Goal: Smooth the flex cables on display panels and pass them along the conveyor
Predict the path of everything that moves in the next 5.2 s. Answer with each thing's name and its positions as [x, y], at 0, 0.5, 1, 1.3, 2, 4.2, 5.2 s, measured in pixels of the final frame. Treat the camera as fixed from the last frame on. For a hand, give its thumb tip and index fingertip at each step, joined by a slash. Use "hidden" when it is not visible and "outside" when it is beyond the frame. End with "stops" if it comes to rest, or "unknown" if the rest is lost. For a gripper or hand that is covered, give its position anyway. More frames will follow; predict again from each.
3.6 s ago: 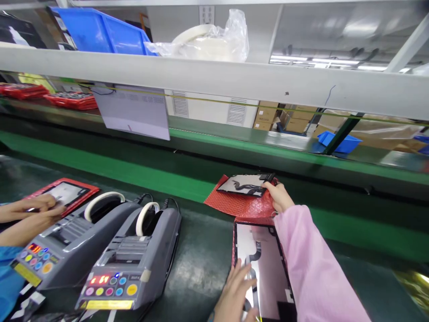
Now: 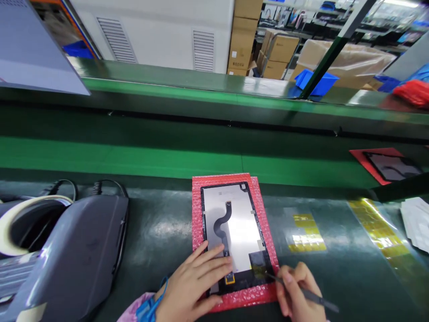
black tweezers: [305, 292] [273, 309] [272, 304] [272, 304] [272, 304] [290, 293] [234, 234]
small yellow tape piece: [259, 270] [232, 282] stops
left hand: [220, 300]/[236, 267] [222, 302]/[237, 267] [219, 301]/[236, 269] [219, 301]/[234, 275] [221, 300]/[232, 277] outside/[237, 295] [237, 279]/[229, 259]
right hand: [285, 272]/[292, 293] [252, 287]/[257, 310] [248, 286]/[257, 307] [248, 285]/[255, 304] [247, 287]/[255, 305] [256, 285]/[281, 293] [210, 236]/[226, 232]

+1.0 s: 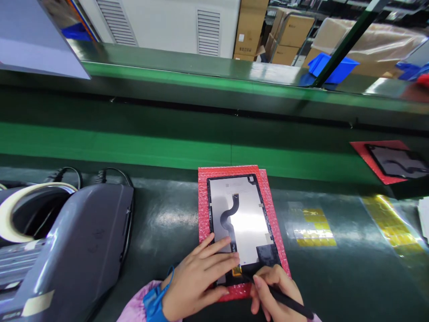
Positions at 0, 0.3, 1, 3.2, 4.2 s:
black tweezers: [280, 297] [280, 297] [280, 297] [303, 289] [241, 226]
left hand: [225, 290]/[243, 261] [225, 290]/[241, 266] [227, 290]/[239, 268] outside/[244, 286] [243, 270]/[235, 250]
right hand: [255, 278]/[264, 298] [255, 277]/[262, 296] [254, 278]/[262, 296] [267, 279]/[293, 288] [217, 228]/[233, 224]

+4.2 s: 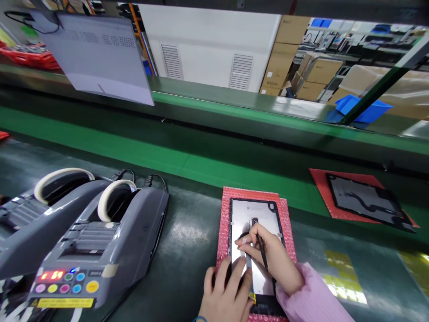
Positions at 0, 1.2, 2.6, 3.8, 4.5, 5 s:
display panel on red bubble wrap: [365, 200] [340, 191] [275, 270] [256, 256] stops
black tweezers: [261, 249] hidden [325, 276] [372, 298] [377, 296] [350, 316]
small yellow tape piece: hidden hidden hidden [330, 275] [329, 271] [297, 284]
left hand: [258, 297]/[252, 273] [242, 290]/[250, 269] [242, 226]/[230, 234] [245, 310]/[258, 295] outside/[256, 295] outside/[252, 298]
right hand: [239, 245]/[253, 245] [343, 212]/[340, 212] [301, 264]/[313, 274] [349, 274]/[349, 280] [360, 275]/[360, 294] unknown

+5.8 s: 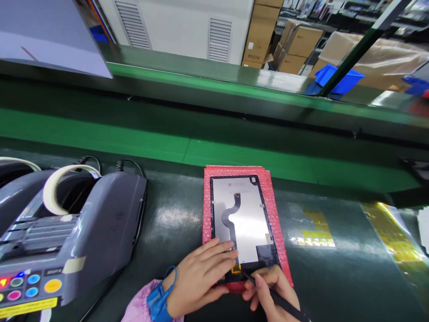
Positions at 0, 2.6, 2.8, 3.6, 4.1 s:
black tweezers: [278, 298] hidden [292, 276] [245, 226] [239, 204]

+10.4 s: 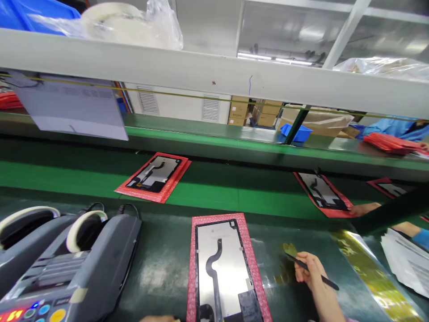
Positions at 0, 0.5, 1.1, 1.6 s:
black tweezers: [312, 271] [306, 262] [307, 293] [313, 268]
right hand: [308, 256]/[296, 256] [289, 250]/[295, 262] [288, 277]/[294, 296] [296, 256]/[301, 259]

